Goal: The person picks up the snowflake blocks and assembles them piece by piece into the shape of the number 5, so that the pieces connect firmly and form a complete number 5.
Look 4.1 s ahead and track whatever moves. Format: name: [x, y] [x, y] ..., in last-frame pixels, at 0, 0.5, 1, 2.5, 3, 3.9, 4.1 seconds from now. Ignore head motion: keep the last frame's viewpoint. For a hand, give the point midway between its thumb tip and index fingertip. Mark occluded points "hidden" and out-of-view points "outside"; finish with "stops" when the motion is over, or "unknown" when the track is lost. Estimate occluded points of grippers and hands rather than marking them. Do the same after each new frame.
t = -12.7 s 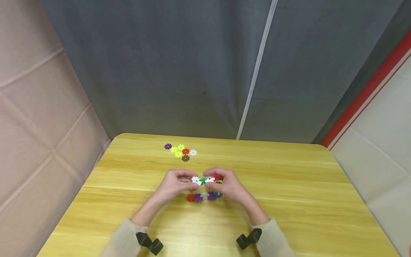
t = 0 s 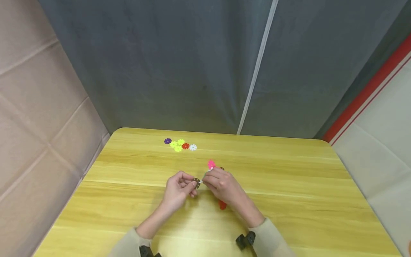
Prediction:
multicolored snowflake block assembly: [222, 186] [227, 212] [228, 179] [220, 164] [220, 162] [218, 162] hidden

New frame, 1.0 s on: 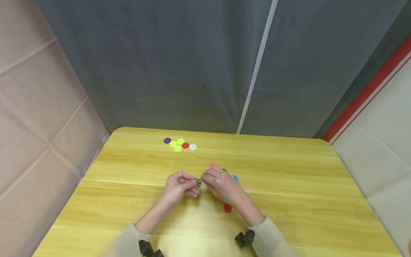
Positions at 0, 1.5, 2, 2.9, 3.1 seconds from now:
multicolored snowflake block assembly: [228, 178] [219, 163] [219, 162] [218, 161] hidden

